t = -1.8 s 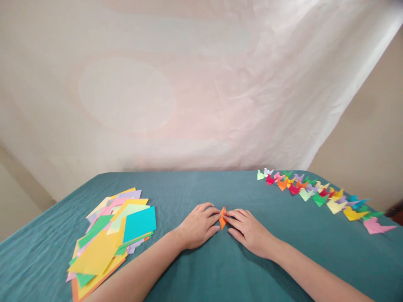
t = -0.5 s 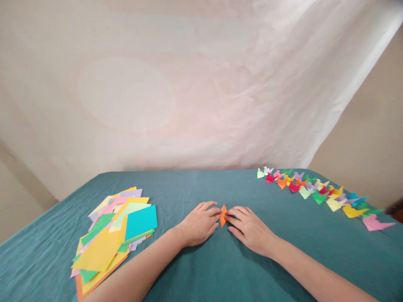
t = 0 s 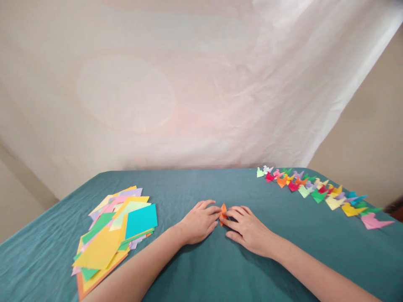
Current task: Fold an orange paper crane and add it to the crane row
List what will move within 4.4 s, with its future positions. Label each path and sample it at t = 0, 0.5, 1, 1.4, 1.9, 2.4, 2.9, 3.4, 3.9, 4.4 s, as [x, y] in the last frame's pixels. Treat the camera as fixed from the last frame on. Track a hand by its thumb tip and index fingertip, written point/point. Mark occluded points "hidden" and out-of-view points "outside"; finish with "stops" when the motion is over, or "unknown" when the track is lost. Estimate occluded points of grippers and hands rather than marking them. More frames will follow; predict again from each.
orange folded paper crane: [223, 215] [223, 214] [222, 215] [223, 214] [223, 213] [231, 206] [234, 209] [233, 212] [233, 209] [230, 210]
left hand: [219, 224]/[225, 217] [219, 224]/[224, 217] [218, 220]/[224, 217] [219, 214]/[220, 213] [222, 214]/[217, 212] [227, 208]/[225, 209] [231, 209]/[230, 209] [232, 211]/[230, 215] [232, 210]/[229, 214] [234, 210]/[230, 212]
right hand: [228, 235]/[220, 223] [228, 246]/[220, 231] [227, 249]/[220, 231] [228, 237]/[219, 230] [230, 233]/[220, 228] [236, 212]/[235, 205] [233, 207]/[231, 209] [235, 205]/[237, 215] [242, 199]/[237, 212] [233, 211]/[236, 218]

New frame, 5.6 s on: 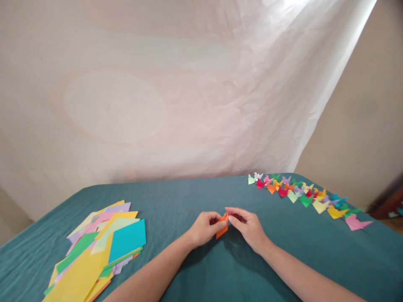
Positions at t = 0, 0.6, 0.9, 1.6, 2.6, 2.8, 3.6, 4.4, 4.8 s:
left hand: [228, 224]/[224, 228] [228, 222]/[225, 227] [227, 222]/[224, 227] [226, 221]/[224, 225] [227, 221]/[225, 224] [226, 220]/[224, 223] [227, 216]/[226, 220] [226, 215]/[226, 219] [228, 217]/[229, 220]
right hand: [230, 217]/[226, 210] [229, 220]/[224, 216] [230, 219]/[228, 213] [230, 221]/[230, 219] [230, 220]/[229, 224] [229, 220]/[228, 224] [230, 220]/[229, 222] [227, 226]/[226, 226] [229, 223]/[229, 229]

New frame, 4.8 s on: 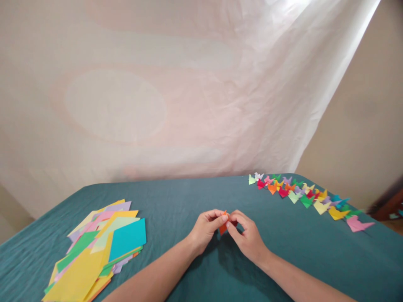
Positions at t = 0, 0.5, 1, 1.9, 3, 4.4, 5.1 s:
left hand: [228, 217]/[230, 221] [227, 216]/[227, 223] [227, 215]/[227, 216] [230, 221]/[229, 218] [226, 217]/[222, 213] [213, 217]/[220, 212] [219, 229]/[225, 230]

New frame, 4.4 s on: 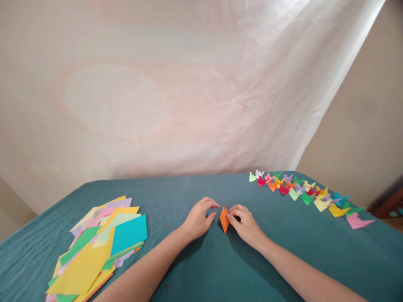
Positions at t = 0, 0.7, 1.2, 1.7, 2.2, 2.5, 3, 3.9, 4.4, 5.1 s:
left hand: [214, 214]/[221, 209] [219, 226]/[226, 226] [223, 227]/[222, 228] [222, 229]/[220, 228] [222, 227]/[225, 227] [222, 227]/[225, 227] [222, 221]/[220, 223] [221, 227]/[227, 223] [226, 242]/[227, 222] [226, 241]/[227, 222]
right hand: [228, 215]/[229, 222] [229, 223]/[227, 220] [229, 228]/[226, 229] [230, 228]/[225, 229] [230, 224]/[225, 227] [230, 223]/[226, 227] [228, 220]/[227, 225] [227, 219]/[229, 223] stops

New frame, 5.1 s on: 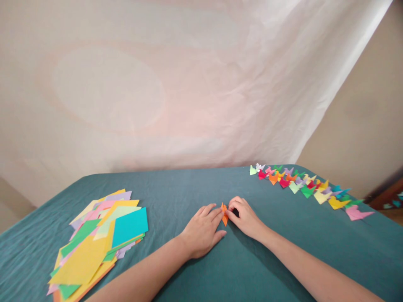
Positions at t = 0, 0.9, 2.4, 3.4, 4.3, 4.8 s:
left hand: [226, 232]/[227, 214] [216, 221]/[223, 205] [214, 221]/[224, 207] [215, 223]/[225, 212] stops
right hand: [228, 211]/[230, 215] [226, 215]/[223, 216] [225, 211]/[226, 216] [224, 212]/[227, 213] [224, 212]/[229, 211] [236, 215]/[225, 214]

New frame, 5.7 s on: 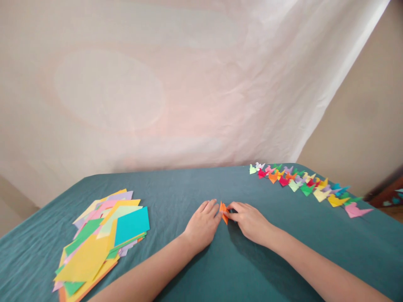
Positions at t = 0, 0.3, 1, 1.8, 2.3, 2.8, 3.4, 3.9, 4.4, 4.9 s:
left hand: [219, 222]/[225, 213] [220, 221]/[225, 212] [220, 221]/[224, 213] [219, 220]/[224, 212] [213, 216]/[222, 211] [217, 219]/[225, 214] [218, 219]/[224, 215] [217, 220]/[225, 216] [219, 220]/[224, 216] [209, 219]/[222, 212]
right hand: [235, 218]/[222, 216] [236, 218]/[225, 218] [235, 214]/[224, 211] [230, 214]/[223, 208] [230, 214]/[223, 209] [235, 218]/[223, 212] [237, 220]/[224, 217] [234, 215]/[224, 215] [231, 213]/[223, 210] [231, 213]/[221, 208]

